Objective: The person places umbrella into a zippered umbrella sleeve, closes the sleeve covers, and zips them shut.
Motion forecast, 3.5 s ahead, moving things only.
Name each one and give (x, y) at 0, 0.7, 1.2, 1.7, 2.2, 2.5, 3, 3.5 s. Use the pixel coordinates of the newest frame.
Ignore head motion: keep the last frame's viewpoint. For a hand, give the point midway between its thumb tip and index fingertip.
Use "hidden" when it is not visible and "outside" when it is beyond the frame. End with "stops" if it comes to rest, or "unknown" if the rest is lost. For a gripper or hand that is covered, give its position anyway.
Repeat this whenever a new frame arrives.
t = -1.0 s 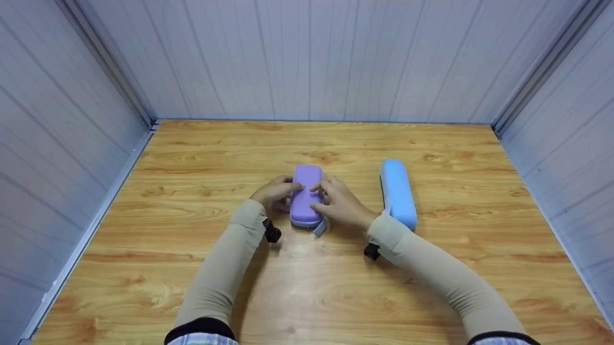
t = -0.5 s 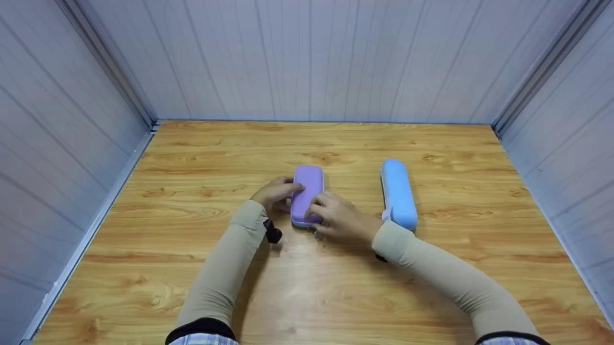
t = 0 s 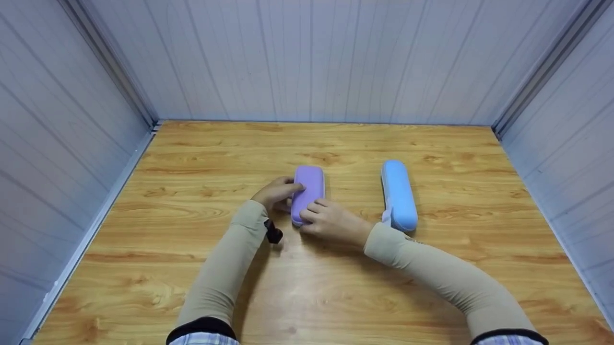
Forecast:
right hand: (302, 225) (301, 222) (309, 224) (316, 225) (322, 222) (324, 218) stops

